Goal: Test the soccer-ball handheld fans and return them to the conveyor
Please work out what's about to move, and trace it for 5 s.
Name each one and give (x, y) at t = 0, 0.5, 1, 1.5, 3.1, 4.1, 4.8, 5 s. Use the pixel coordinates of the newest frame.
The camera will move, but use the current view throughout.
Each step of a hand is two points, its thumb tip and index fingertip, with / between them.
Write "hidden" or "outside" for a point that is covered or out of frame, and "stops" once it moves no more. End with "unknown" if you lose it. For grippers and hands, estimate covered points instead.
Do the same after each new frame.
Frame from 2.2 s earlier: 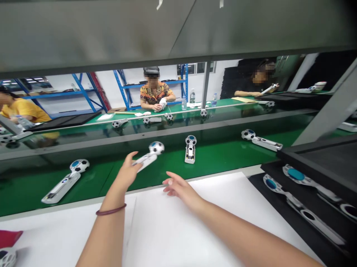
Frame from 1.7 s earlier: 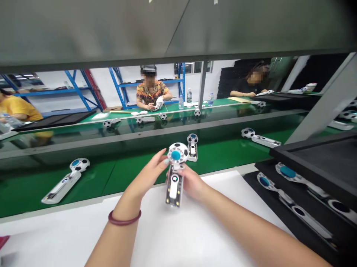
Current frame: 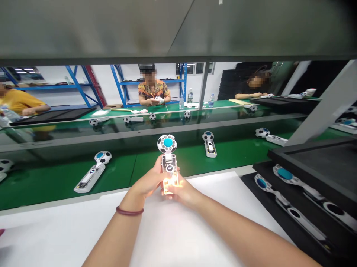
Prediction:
soccer-ball handheld fan: (169, 165) (170, 165) (170, 165) (173, 160) hidden (129, 149) (164, 159) (162, 160)
left hand: (177, 174)/(173, 158) (176, 173)/(174, 161) (176, 178)/(174, 159) (176, 174)/(170, 150) unknown
right hand: (165, 188)/(162, 175) (164, 187)/(163, 173) (163, 188)/(164, 176) (165, 183)/(166, 169) (165, 185)/(160, 176) (153, 184)/(157, 163) (165, 185)/(168, 160) (157, 194)/(170, 160)

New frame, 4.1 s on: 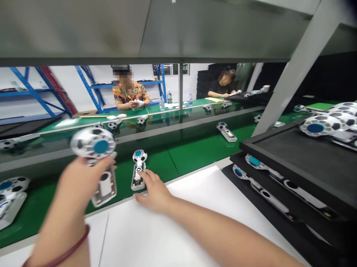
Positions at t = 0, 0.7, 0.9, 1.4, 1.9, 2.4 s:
soccer-ball handheld fan: (99, 163) (143, 168) (138, 170) (140, 174) (144, 173) (144, 173)
left hand: (107, 158)/(102, 161) (130, 150)/(140, 149) (134, 147)/(133, 147) (138, 148)/(137, 149) (142, 147)/(136, 148) (140, 146)/(135, 145)
right hand: (135, 197)/(138, 172) (147, 195)/(148, 168) (137, 209)/(150, 167) (142, 188)/(139, 183) (145, 186)/(142, 179) (147, 184)/(144, 180)

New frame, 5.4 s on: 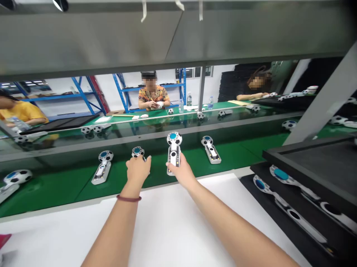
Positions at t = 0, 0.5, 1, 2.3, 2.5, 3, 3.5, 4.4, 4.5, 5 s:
soccer-ball handheld fan: (174, 153) (180, 150) (235, 140) stops
soccer-ball handheld fan: (138, 158) (133, 161) (148, 166) (172, 177) (176, 174) (174, 179) stops
soccer-ball handheld fan: (103, 168) (109, 165) (136, 162) (144, 181) (146, 182) (148, 181) (149, 182) stops
left hand: (151, 156)/(145, 158) (137, 165)/(126, 166) (153, 176)/(149, 176) (149, 180)/(146, 171) (150, 181)/(152, 178) (157, 190)/(156, 182) (159, 190)/(155, 179) (160, 192)/(155, 178) stops
right hand: (167, 164)/(173, 154) (182, 158)/(186, 156) (160, 168)/(166, 155) (172, 182)/(173, 165) (174, 176)/(175, 173) (171, 191)/(172, 177) (171, 190)/(174, 172) (171, 195)/(174, 174) stops

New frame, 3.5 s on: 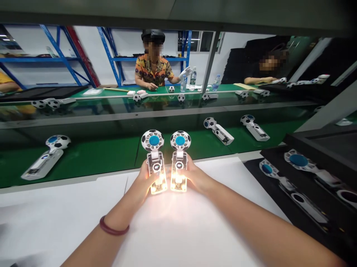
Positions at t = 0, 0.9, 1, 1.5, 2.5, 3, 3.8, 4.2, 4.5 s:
soccer-ball handheld fan: (180, 161) (180, 160) (180, 160) (180, 160) (238, 158) (213, 136) (200, 124) (201, 123) (241, 123)
soccer-ball handheld fan: (156, 161) (156, 159) (156, 159) (158, 160) (65, 162) (138, 141) (161, 135) (167, 135) (167, 135)
soccer-ball handheld fan: (46, 156) (46, 156) (46, 156) (46, 156) (46, 156) (46, 156) (46, 156) (122, 142) (125, 142)
left hand: (163, 170)/(157, 158) (164, 172)/(157, 158) (165, 172)/(157, 158) (164, 173)/(158, 157) (129, 160)/(124, 152) unknown
right hand: (176, 170)/(178, 152) (177, 176)/(177, 154) (177, 176)/(177, 154) (177, 176)/(176, 155) (192, 156)/(190, 149) unknown

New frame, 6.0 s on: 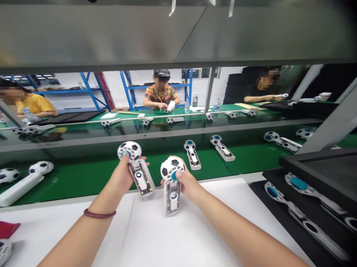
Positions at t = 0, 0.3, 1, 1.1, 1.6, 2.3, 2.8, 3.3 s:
soccer-ball handheld fan: (172, 185) (182, 183) (183, 179) stops
soccer-ball handheld fan: (137, 168) (145, 175) (164, 192) stops
right hand: (176, 172)/(170, 161) (176, 185)/(179, 161) (180, 190)/(181, 175) (180, 191)/(180, 175) (179, 190)/(179, 176) (180, 190)/(181, 175) (181, 192)/(181, 175) (180, 194)/(180, 175)

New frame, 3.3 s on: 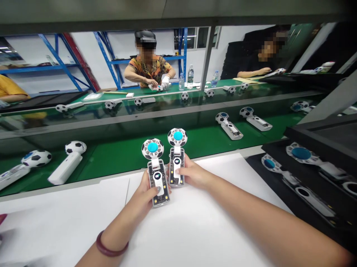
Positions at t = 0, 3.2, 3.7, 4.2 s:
soccer-ball handheld fan: (177, 156) (244, 120) stops
soccer-ball handheld fan: (157, 172) (184, 126) stops
soccer-ball handheld fan: (68, 162) (68, 162) (129, 148) (151, 144)
soccer-ball handheld fan: (23, 168) (23, 168) (77, 149) (75, 182)
right hand: (175, 172)/(175, 154) (135, 146)/(132, 133) (133, 154)/(133, 147) (176, 113)/(158, 130)

